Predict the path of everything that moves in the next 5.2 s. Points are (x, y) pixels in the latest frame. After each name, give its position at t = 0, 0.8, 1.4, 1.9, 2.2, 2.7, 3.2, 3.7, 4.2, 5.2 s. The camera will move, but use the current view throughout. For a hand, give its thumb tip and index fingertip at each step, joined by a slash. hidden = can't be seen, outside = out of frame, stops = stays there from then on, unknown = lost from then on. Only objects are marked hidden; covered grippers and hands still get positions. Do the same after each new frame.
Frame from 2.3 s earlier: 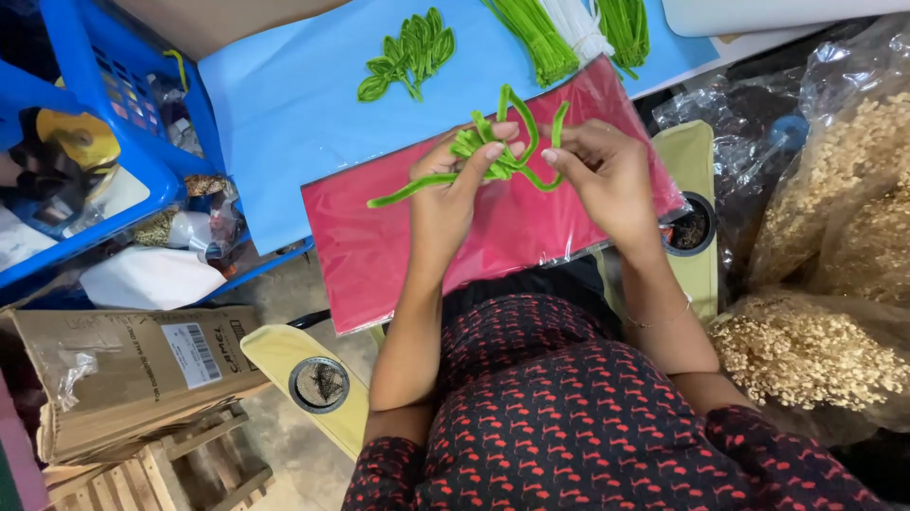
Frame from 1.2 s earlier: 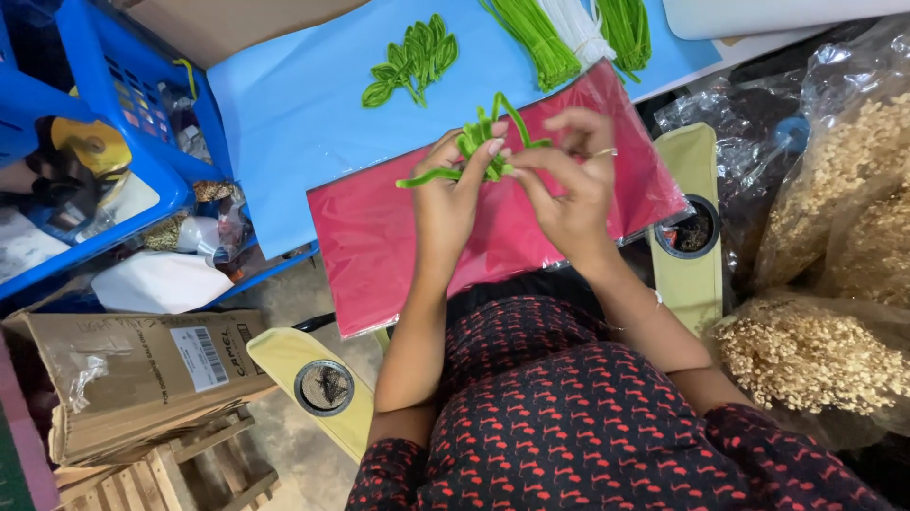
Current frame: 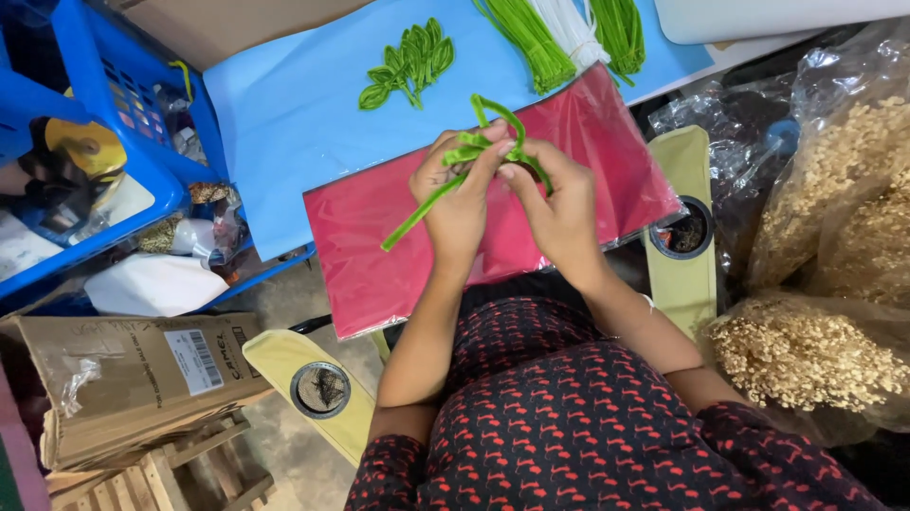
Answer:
looped green pipe cleaner bundle: (481, 149) (475, 153) (462, 163) (470, 150) (468, 153) (461, 198) (464, 175) (511, 200) (509, 190) (493, 248)
left hand: (516, 144)/(503, 135) (489, 144)/(479, 142) (475, 157)/(433, 128) (458, 153)/(451, 140) (451, 147)/(442, 139) (485, 191)/(461, 190) (493, 176)/(500, 159) (497, 197)/(514, 200) (513, 192)/(529, 168) (489, 253)/(506, 249)
right hand: (505, 165)/(499, 152) (505, 163)/(485, 173) (511, 159)/(508, 179) (504, 146)/(499, 156) (484, 168)/(477, 141) (467, 176)/(469, 176) (492, 165)/(476, 164) (514, 182)/(510, 187) (518, 170)/(521, 170) (509, 239)/(511, 244)

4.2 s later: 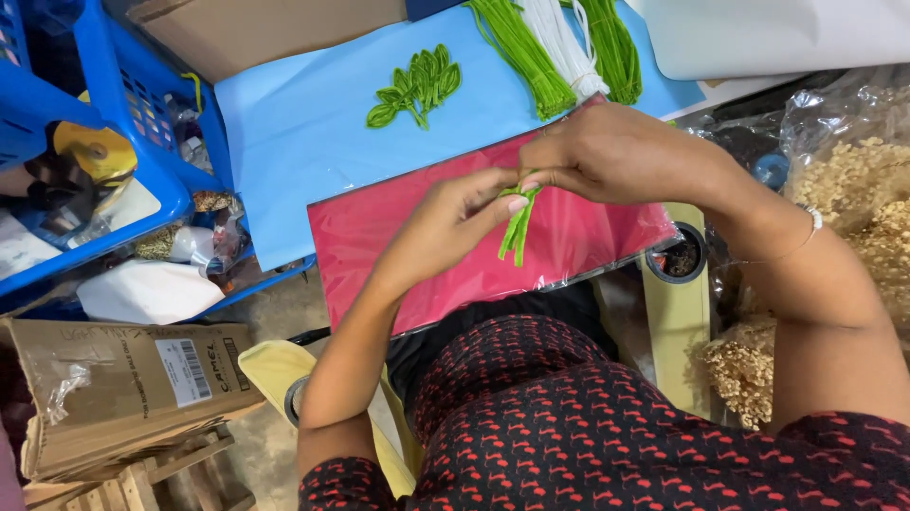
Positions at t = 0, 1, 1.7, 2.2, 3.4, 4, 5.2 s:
looped green pipe cleaner bundle: (518, 206) (496, 262) (489, 231) (486, 183) (506, 175) (496, 196) (518, 218)
left hand: (522, 208)/(537, 186) (492, 267)/(509, 264) (470, 242)/(474, 264) (467, 188)/(458, 174) (503, 183)/(508, 201) (490, 189)/(491, 232) (509, 229)/(517, 220)
right hand: (527, 188)/(529, 187) (513, 254)/(514, 259) (517, 217)/(514, 217) (515, 168)/(508, 174) (531, 173)/(515, 168) (505, 218)/(505, 204) (533, 222)/(534, 221)

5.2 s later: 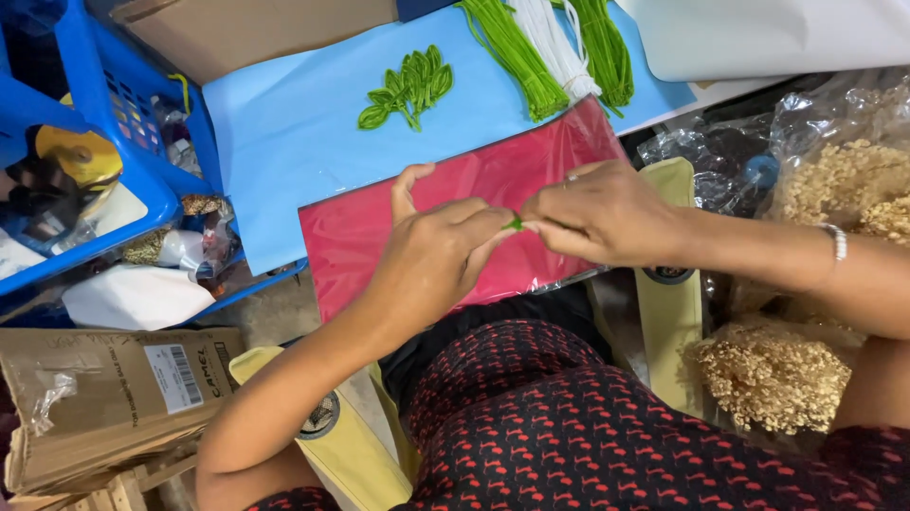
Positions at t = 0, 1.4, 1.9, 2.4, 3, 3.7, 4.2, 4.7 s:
looped green pipe cleaner bundle: (515, 223) (475, 222) (477, 278) (505, 247) (504, 236) (467, 205) (501, 203) (502, 154)
left hand: (506, 233)/(514, 224) (495, 198)/(498, 201) (513, 264)/(520, 262) (507, 256)/(509, 245) (485, 223)/(485, 221) (486, 212)/(489, 201) (476, 164)/(475, 172) (505, 203)/(496, 179)
right hand: (529, 226)/(530, 225) (515, 185)/(518, 186) (527, 264)/(523, 256) (532, 256)/(529, 260) (505, 225)/(503, 237) (505, 206)/(506, 196) (493, 185)/(491, 188) (508, 175)/(510, 169)

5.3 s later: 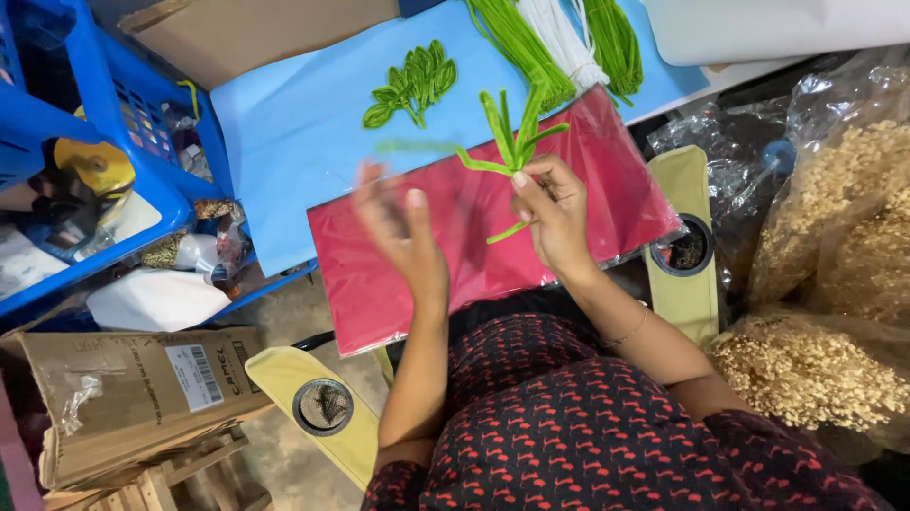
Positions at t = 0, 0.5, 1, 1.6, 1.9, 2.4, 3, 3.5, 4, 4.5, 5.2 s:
looped green pipe cleaner bundle: (512, 149) (502, 191) (503, 200) (496, 193) (495, 194) (489, 193) (510, 209) (509, 214) (500, 205) (492, 197) (495, 208)
left hand: (417, 190)/(365, 168) (505, 215)/(501, 200) (515, 217)/(512, 208) (504, 204)/(507, 200) (510, 207)/(507, 199) (506, 205)/(496, 192) (526, 228)/(529, 217) (528, 237)/(523, 224) (514, 232)/(507, 222) (498, 211)/(500, 203) (512, 226)/(511, 215)
right hand: (520, 178)/(522, 176) (528, 195)/(531, 150) (541, 189)/(547, 150) (548, 161)/(552, 153) (524, 160)/(531, 157) (522, 154)/(529, 147) (533, 225)/(533, 207) (550, 184)/(557, 184) (544, 153)/(549, 166) (522, 210)/(517, 184) (520, 211)/(523, 198)

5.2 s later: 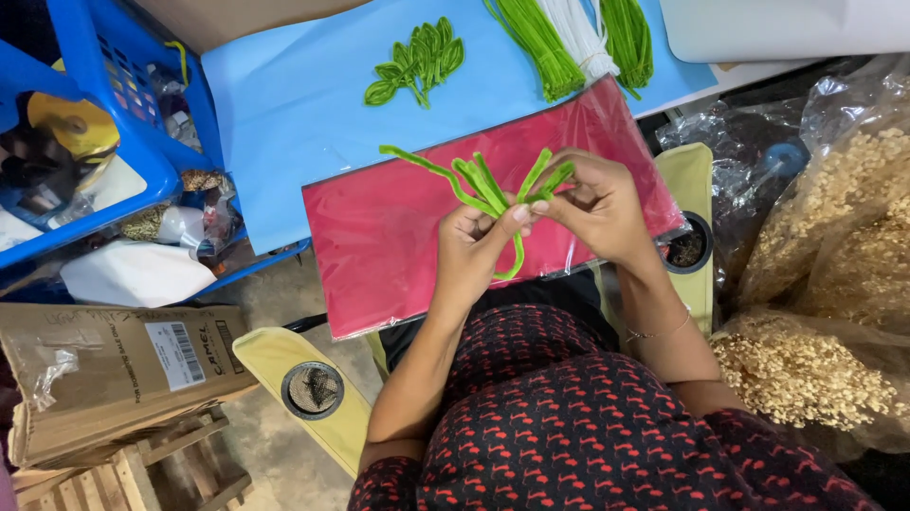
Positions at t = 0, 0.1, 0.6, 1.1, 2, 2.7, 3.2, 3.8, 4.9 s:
looped green pipe cleaner bundle: (505, 194) (510, 198) (511, 198) (526, 188) (549, 175) (519, 189) (527, 191) (530, 187) (559, 235)
left hand: (521, 214)/(519, 203) (519, 220)/(518, 212) (520, 218)/(522, 211) (536, 214)/(534, 233) (538, 205)/(537, 175) (514, 207)/(490, 174) (518, 211)/(500, 210) (515, 211)/(502, 198) (537, 246)/(515, 227)
right hand: (532, 198)/(535, 185) (530, 209)/(532, 181) (536, 185)/(528, 178) (526, 180)/(529, 171) (538, 156)/(538, 152) outside/(771, 492) unknown

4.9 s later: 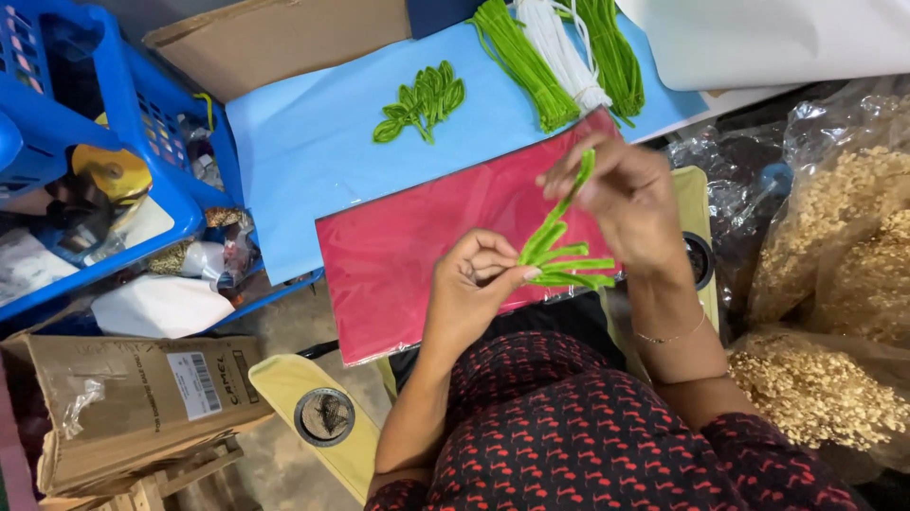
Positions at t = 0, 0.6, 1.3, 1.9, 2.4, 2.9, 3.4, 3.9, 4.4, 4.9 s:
looped green pipe cleaner bundle: (552, 258) (517, 200) (514, 200) (512, 192) (511, 194) (507, 187) (506, 189) (504, 197) (510, 193) (518, 202)
left hand: (533, 270)/(512, 252) (515, 222)/(505, 209) (512, 214)/(499, 196) (510, 209)/(491, 193) (507, 204)/(494, 186) (505, 209)/(484, 188) (512, 206)/(494, 188) (505, 211)/(503, 223) (519, 221)/(518, 203) (514, 230)/(497, 205)
right hand: (582, 180)/(572, 178) (526, 204)/(525, 196) (511, 194)/(511, 177) (519, 180)/(529, 160) (521, 181)/(527, 160) (520, 176)/(529, 147) (510, 177)/(510, 162) (499, 191)/(500, 174) (510, 183)/(509, 172) (525, 174)/(523, 173)

